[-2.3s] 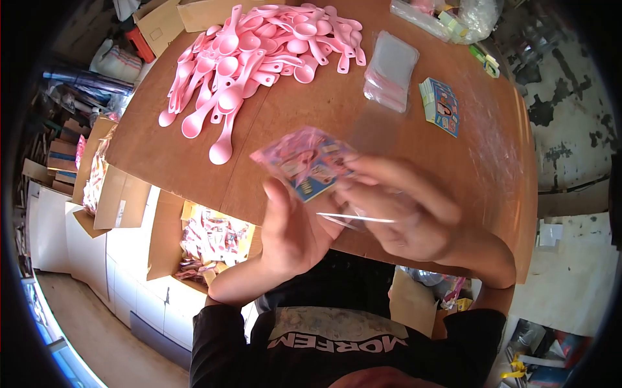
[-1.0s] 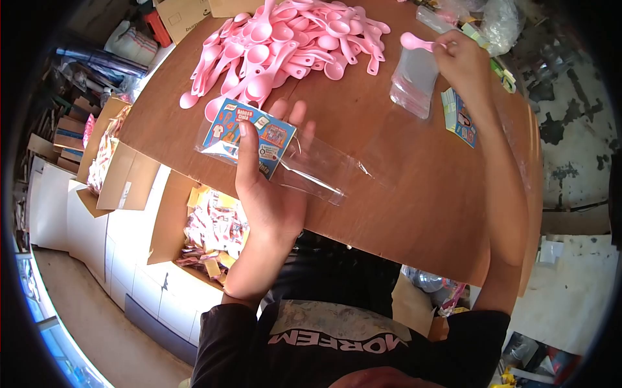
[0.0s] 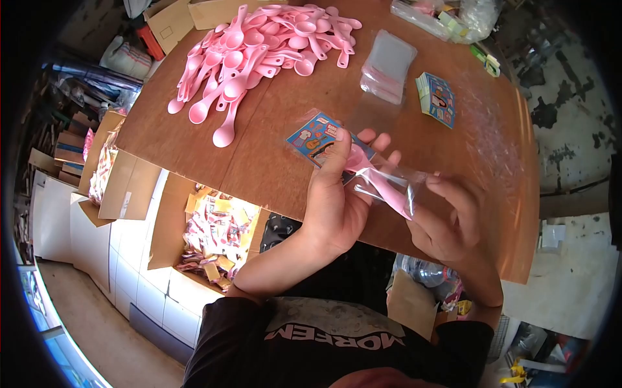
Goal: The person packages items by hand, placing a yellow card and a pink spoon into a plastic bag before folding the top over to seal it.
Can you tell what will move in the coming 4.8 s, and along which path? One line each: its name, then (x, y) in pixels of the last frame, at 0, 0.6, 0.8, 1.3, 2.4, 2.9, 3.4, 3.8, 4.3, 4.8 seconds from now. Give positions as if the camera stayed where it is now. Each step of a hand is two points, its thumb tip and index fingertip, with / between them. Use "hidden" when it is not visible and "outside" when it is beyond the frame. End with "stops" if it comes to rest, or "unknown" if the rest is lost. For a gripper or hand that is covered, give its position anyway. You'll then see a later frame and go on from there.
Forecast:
clear plastic bag: (358, 167) (481, 160) (458, 125) (413, 221) (404, 173) (403, 155) (399, 133) (406, 161) (407, 165) (403, 183)
yellow card with blue printed front: (327, 145) (450, 159) (442, 141) (388, 252) (387, 217) (383, 182) (404, 152) (401, 174) (403, 179) (395, 194)
pink plastic spoon: (379, 181) (491, 159) (454, 124) (409, 218) (390, 187) (356, 152) (411, 129) (404, 140) (405, 145) (399, 152)
left hand: (337, 130)/(356, 129) (360, 157)/(368, 143) (381, 169)/(351, 112) (426, 185)/(433, 173) (399, 150)/(396, 107) (396, 130)/(395, 121) (416, 174)/(392, 74) (407, 151)/(403, 116) (397, 131)/(401, 123) (380, 144)/(391, 130)
right hand: (408, 201)/(404, 198) (520, 160)/(526, 147) (487, 133)/(484, 119) (452, 191)/(454, 179) (587, 157)/(579, 150) (450, 150)/(454, 119) (440, 132)/(436, 124) (443, 143)/(440, 127) (437, 151)/(438, 135) (434, 162)/(428, 151)

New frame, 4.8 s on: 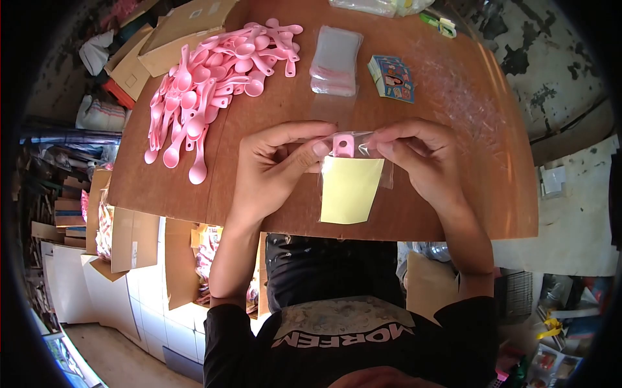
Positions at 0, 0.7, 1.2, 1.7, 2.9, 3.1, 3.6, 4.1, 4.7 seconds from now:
clear plastic bag: (355, 177) (348, 176) (345, 159) (236, 251) hidden hidden hidden hidden hidden
yellow card with blue printed front: (350, 189) (346, 187) (345, 174) (237, 258) hidden hidden hidden hidden hidden
pink plastic spoon: (343, 147) (344, 148) (345, 131) (231, 241) hidden hidden hidden hidden hidden
clear plastic bag: (319, 136) (319, 136) (319, 136) (319, 136) (322, 179) (320, 173) (322, 166) (336, 180) (340, 191)
yellow card with blue printed front: hidden hidden hidden (393, 76) (396, 78) (394, 75) (414, 91) (364, 155) (340, 199)
left hand: (320, 146)/(330, 129) (316, 154)/(327, 138) (334, 162)/(327, 112) (233, 256)/(231, 241) (319, 176)/(322, 167) (317, 173)/(321, 162) (315, 161)/(320, 157) (350, 174)/(351, 172) (348, 178)/(346, 159)
right hand: (383, 147)/(374, 137) (384, 153)/(374, 145) (366, 155)/(374, 125) (378, 141)/(376, 122) (401, 97)/(400, 85) (404, 96)/(401, 84) (460, 92)/(460, 86) (399, 130)/(400, 125) (369, 190)/(351, 179)

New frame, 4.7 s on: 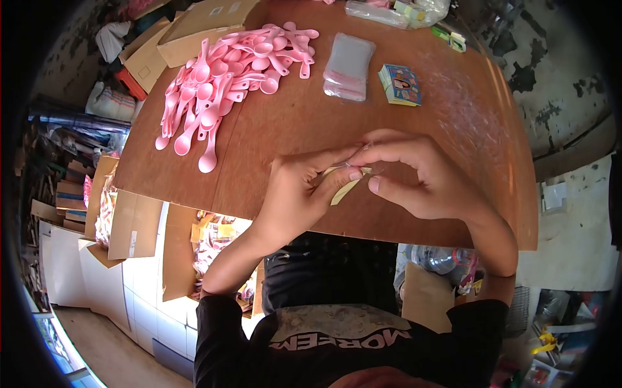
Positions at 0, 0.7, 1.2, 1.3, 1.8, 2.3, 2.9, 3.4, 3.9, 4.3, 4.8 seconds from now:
clear plastic bag: (348, 178) (296, 104) (205, 168) (205, 166) (210, 166) (211, 164) (292, 160) (317, 162) (296, 148) (298, 146) (347, 164)
yellow card with blue printed front: (347, 186) (263, 88) (168, 158) (168, 156) (173, 159) (173, 159) (254, 139) (283, 135) (261, 132) (265, 131) (306, 142)
pink plastic spoon: hidden hidden hidden hidden (300, 51) (317, 54) (394, 188) (381, 163) (407, 172) (383, 181) (361, 173)
left hand: (355, 171)/(354, 155) (259, 167)/(283, 125) (165, 153)/(171, 136) (167, 151)/(173, 134) (175, 153)/(183, 136) (170, 152)/(180, 131) (241, 125)/(262, 105) (283, 122)/(291, 100) (247, 114)/(265, 107) (255, 111)/(263, 106) (314, 128)/(327, 121)
right hand: (374, 182)/(358, 171) (331, 118)/(303, 101) (290, 103)/(278, 96) (303, 59)/(301, 50) (310, 58)/(320, 53) (353, 54)/(352, 43) (429, 182)/(434, 170) (398, 197)/(397, 186) (434, 208)/(443, 194) (420, 216)/(428, 204) (393, 192)/(406, 178)

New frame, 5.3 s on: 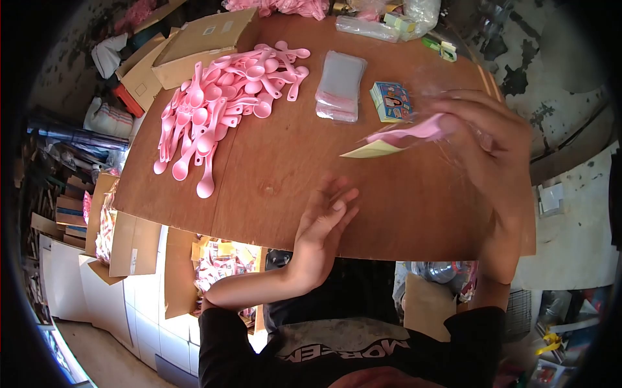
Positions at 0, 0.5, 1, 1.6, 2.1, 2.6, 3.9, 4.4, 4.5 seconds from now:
clear plastic bag: (408, 136) (357, 169) (358, 190) (361, 194) (364, 211) (329, 187) (344, 185) (345, 185) (370, 176)
yellow card with blue printed front: (374, 148) (350, 204) (341, 227) hidden hidden (319, 230) (338, 221) (339, 199) (339, 194)
pink plastic spoon: (413, 131) (349, 178) (352, 195) (355, 204) (354, 223) (321, 205) (345, 197) (345, 192) (368, 178)
left hand: (334, 200)/(335, 173) (364, 184)/(332, 113) (352, 165)/(362, 149) (352, 175)/(359, 154) (357, 197)/(370, 176) (307, 182)/(298, 142) (336, 184)/(338, 170) (357, 211)/(340, 160) (362, 221)/(335, 145)
right hand: (446, 118)/(442, 105) (378, 146)/(368, 124) (370, 139)/(369, 117) (381, 160)/(381, 152) (393, 180)/(398, 175) (514, 109)/(506, 108) (350, 215)/(356, 166) (365, 183)/(362, 171) (398, 167)/(395, 154)

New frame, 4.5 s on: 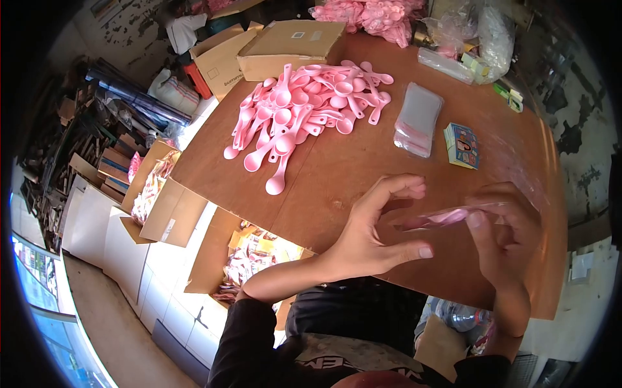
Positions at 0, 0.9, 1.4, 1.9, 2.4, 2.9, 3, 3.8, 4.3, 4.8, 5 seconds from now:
clear plastic bag: (447, 215) (447, 196) (438, 202) (433, 221) (424, 242) (421, 243) (420, 241) (366, 290) hidden hidden hidden
yellow card with blue printed front: (418, 225) (440, 213) (429, 230) (426, 241) (420, 255) (415, 255) (415, 253) (358, 299) hidden hidden hidden
pink plastic spoon: (445, 216) (451, 201) (439, 211) (438, 214) (436, 219) (433, 222) (432, 222) (369, 283) hidden hidden hidden
left hand: (427, 252)/(421, 180) (430, 234)/(425, 179) (420, 207)/(426, 190) (420, 201)/(425, 193) (412, 206)/(420, 196) (398, 206)/(413, 205) (402, 209)/(413, 206) (359, 297)/(371, 284) (300, 282)/(301, 269) (363, 266)/(381, 260) (392, 192)/(402, 183)
right hand: (471, 213)/(471, 201) (468, 198)/(464, 184) (448, 207)/(439, 204) (451, 212)/(445, 199) (455, 222)/(449, 214) (455, 229)/(446, 223) (455, 230)/(445, 224) (421, 264)/(425, 231) (445, 138)/(443, 130) (426, 124)/(428, 123) (427, 126)/(427, 124)

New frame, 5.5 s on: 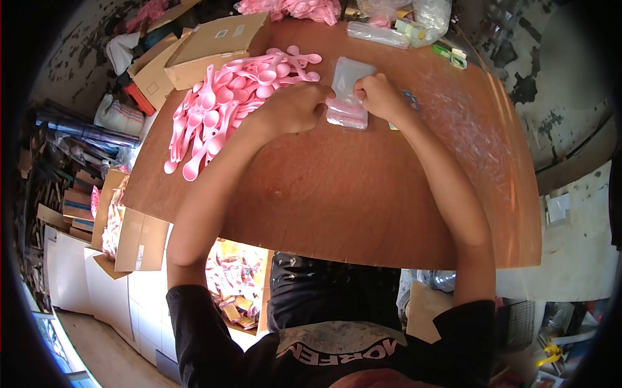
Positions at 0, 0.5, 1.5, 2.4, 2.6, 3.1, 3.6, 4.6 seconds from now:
clear plastic bag: (350, 89) (350, 89) (351, 89) (357, 111) (338, 158) (334, 179) (343, 188) (355, 185)
yellow card with blue printed front: (404, 110) (404, 110) (404, 110) (404, 110) (404, 110) (404, 113) (389, 132) (350, 210)
left hand: (317, 106)/(328, 99) (332, 95)/(340, 83) (348, 77)/(344, 59) (342, 132)/(342, 124) (319, 148)/(318, 135) (327, 160)/(323, 140) (340, 166)/(338, 141) (361, 182)/(364, 159)
right hand: (364, 93)/(359, 91) (357, 90)/(356, 90) (371, 79)/(366, 78) (406, 118)/(402, 106) (418, 125)/(415, 113) (428, 120)/(428, 116) (429, 135)/(425, 123) (375, 196)/(373, 178)

